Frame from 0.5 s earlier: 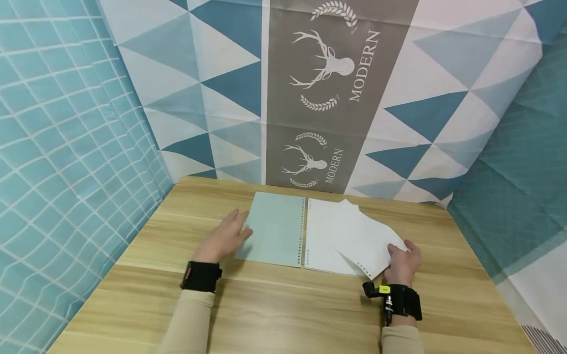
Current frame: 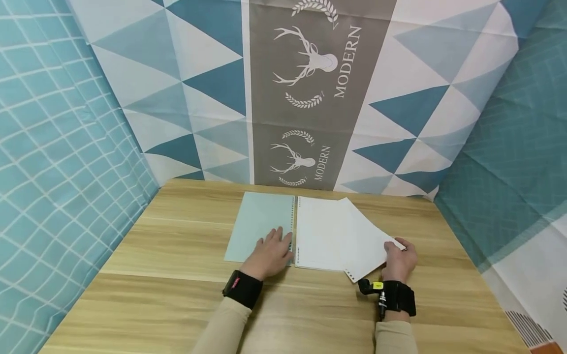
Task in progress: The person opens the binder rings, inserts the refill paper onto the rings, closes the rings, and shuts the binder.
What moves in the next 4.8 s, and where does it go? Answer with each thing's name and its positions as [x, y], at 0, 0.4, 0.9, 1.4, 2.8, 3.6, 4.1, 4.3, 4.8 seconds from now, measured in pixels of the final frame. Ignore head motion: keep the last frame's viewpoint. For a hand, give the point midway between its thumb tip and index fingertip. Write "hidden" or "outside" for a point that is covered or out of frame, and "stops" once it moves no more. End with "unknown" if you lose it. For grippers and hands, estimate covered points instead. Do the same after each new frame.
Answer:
white punched refill paper: [359, 238] [348, 241] [340, 237] [341, 230] [334, 220] [330, 220] stops
right hand: [388, 244] [379, 246] [367, 250] [360, 247] [356, 239] [354, 236] stops

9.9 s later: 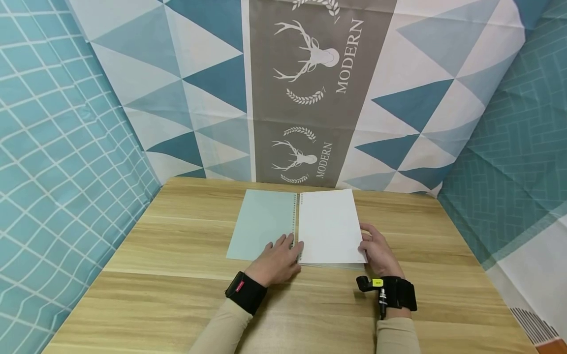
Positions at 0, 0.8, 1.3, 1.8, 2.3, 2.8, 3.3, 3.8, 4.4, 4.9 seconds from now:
left hand: [297, 257] [298, 257] [297, 258] [297, 256] [294, 252] [288, 250] [283, 257] stops
right hand: [356, 236] [360, 239] [366, 239] [383, 242] [369, 236] [314, 242] [298, 257] stops

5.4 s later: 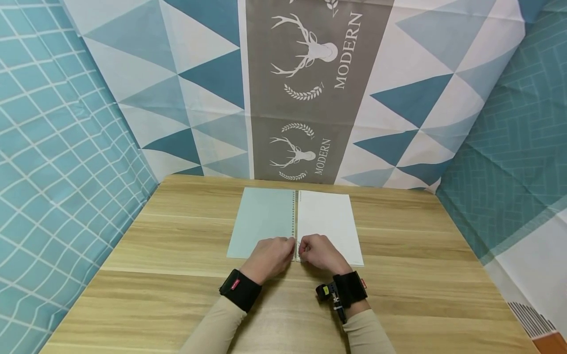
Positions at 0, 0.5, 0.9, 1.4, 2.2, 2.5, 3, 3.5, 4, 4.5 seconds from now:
right hand: [297, 259] [297, 258] [296, 258] [296, 258] [295, 257] [296, 257] [296, 257] [296, 248] stops

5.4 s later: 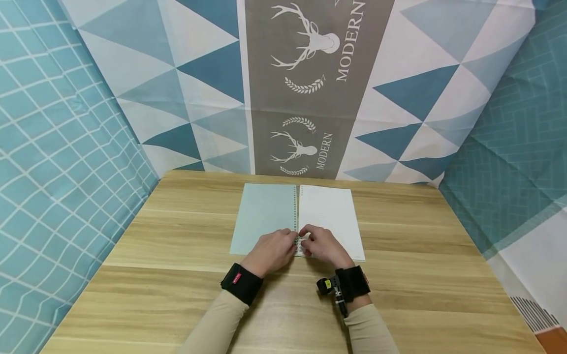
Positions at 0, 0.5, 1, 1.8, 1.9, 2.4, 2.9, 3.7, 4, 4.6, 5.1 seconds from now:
left hand: [290, 245] [288, 246] [289, 247] [286, 244] [286, 243] [287, 241] [288, 243] [287, 243] [286, 244] [284, 225] [285, 200]
right hand: [295, 241] [294, 241] [295, 242] [299, 247] [298, 246] [298, 245] [301, 245] [298, 246] [300, 246] [303, 221] [299, 197]

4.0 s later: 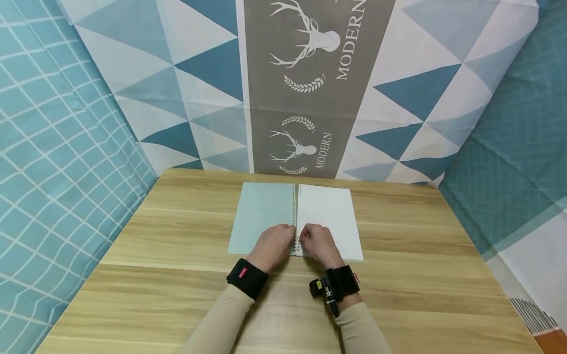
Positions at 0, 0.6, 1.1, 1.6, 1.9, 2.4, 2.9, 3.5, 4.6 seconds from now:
left hand: [284, 240] [282, 222] [284, 197] [287, 195] [289, 196] stops
right hand: [298, 242] [302, 218] [298, 194] [298, 196] stops

